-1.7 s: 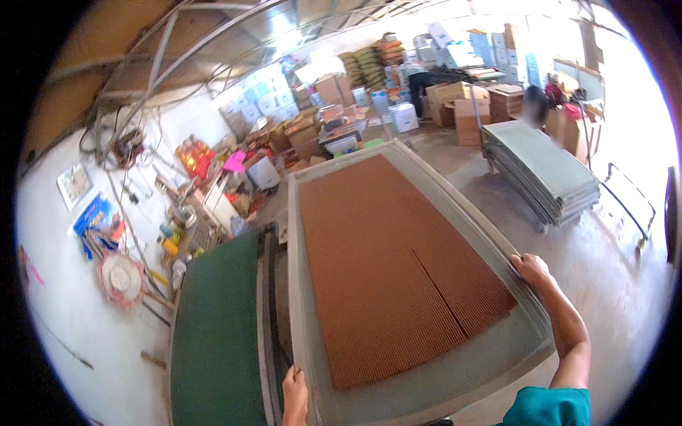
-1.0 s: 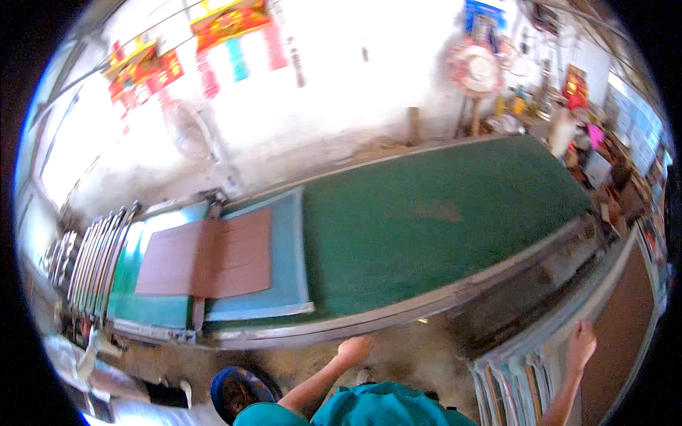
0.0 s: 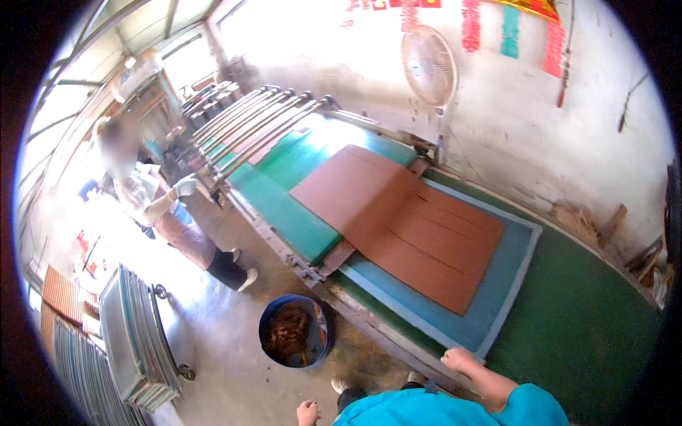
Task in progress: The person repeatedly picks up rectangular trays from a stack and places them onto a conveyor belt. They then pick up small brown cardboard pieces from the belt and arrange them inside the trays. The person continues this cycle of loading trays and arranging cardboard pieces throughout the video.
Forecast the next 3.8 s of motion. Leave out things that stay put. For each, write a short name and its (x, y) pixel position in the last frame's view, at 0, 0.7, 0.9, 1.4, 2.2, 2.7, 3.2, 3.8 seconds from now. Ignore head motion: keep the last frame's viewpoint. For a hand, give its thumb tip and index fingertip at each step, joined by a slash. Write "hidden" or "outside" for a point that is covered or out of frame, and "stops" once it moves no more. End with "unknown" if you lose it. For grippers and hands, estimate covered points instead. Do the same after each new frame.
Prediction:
left hand: (315, 403)/(315, 402) (280, 385)/(281, 388) (280, 371)/(282, 375) (284, 363)/(286, 367) (285, 383)/(286, 384) (282, 385)/(284, 387) (272, 383)/(273, 386) (256, 308)/(256, 307)
right hand: (443, 361)/(447, 361) (403, 380)/(408, 382) (404, 368)/(407, 373) (418, 381)/(421, 389) (420, 373)/(422, 378) (401, 369)/(404, 373) (384, 370)/(387, 372) (380, 298)/(382, 300)

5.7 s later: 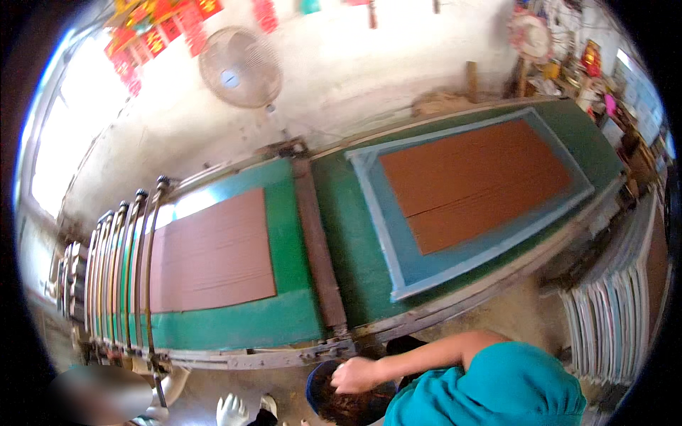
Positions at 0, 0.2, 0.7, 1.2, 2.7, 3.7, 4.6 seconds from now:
blue-framed mesh tray with brown sheet: (477, 183) (477, 183) (477, 183) (501, 181) (608, 236) (659, 280) (665, 258)
left hand: (285, 405)/(279, 403) (330, 373)/(313, 368) (404, 190)/(398, 171) (412, 143)/(399, 142) (557, 212)/(550, 215) (633, 233)/(627, 233) (471, 337)/(465, 339)
right hand: (343, 391)/(346, 384) (421, 329)/(424, 326) (475, 275)/(464, 286) (488, 264)/(481, 287) (624, 329)/(615, 334) unknown

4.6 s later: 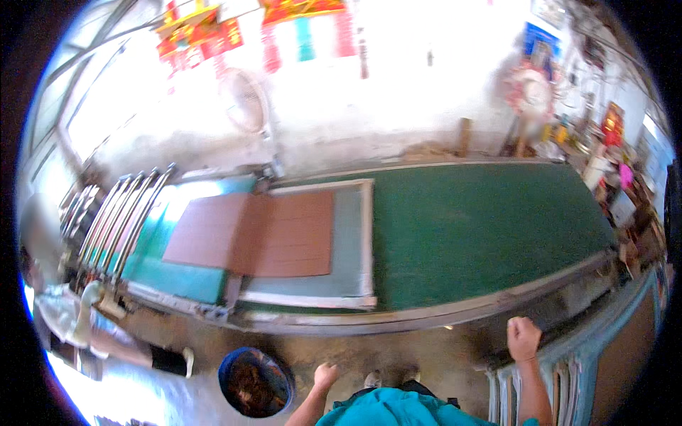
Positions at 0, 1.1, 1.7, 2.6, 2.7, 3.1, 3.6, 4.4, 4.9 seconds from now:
bunch of small brown ribbed scraps: hidden hidden (154, 234) (154, 234) (154, 234) (154, 234) (154, 234) (154, 234) (198, 228)
left hand: (334, 368)/(332, 369) outside (256, 420)/(260, 422) (252, 425)/outside (257, 423)/outside outside outside (183, 325)/(187, 330) (182, 280)/(187, 283)
right hand: (512, 325)/(513, 326) (360, 323)/(369, 328) (344, 340)/(350, 342) (339, 354)/(341, 359) (342, 351)/(345, 356) (331, 355)/(334, 359) (314, 350)/(316, 353) (221, 272)/(225, 270) (197, 230)/(204, 219)

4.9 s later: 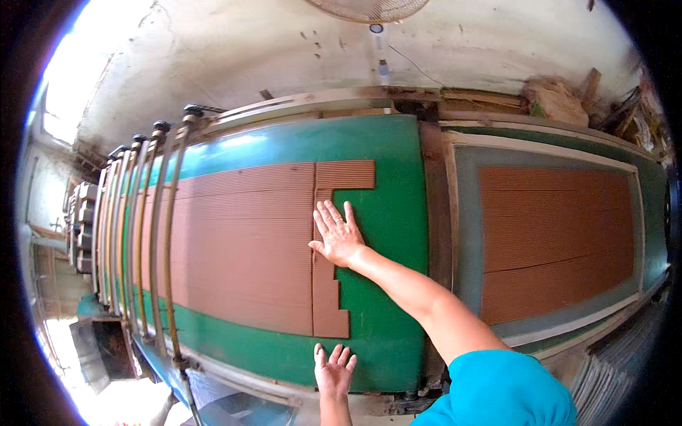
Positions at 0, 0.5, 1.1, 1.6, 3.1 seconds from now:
white-framed mesh tray with brown sheet: (556, 236) (556, 236) (556, 236) (556, 236) (602, 234)
bunch of small brown ribbed scraps: (326, 250) (365, 238) (397, 285) outside hidden
left hand: (319, 351)/(321, 344) (353, 352)/(345, 347) (380, 349)/(382, 340) outside (535, 139)/(526, 131)
right hand: (311, 241)/(317, 210) (438, 163)/(429, 152) (385, 289)/(398, 272) outside (564, 322)/(546, 340)

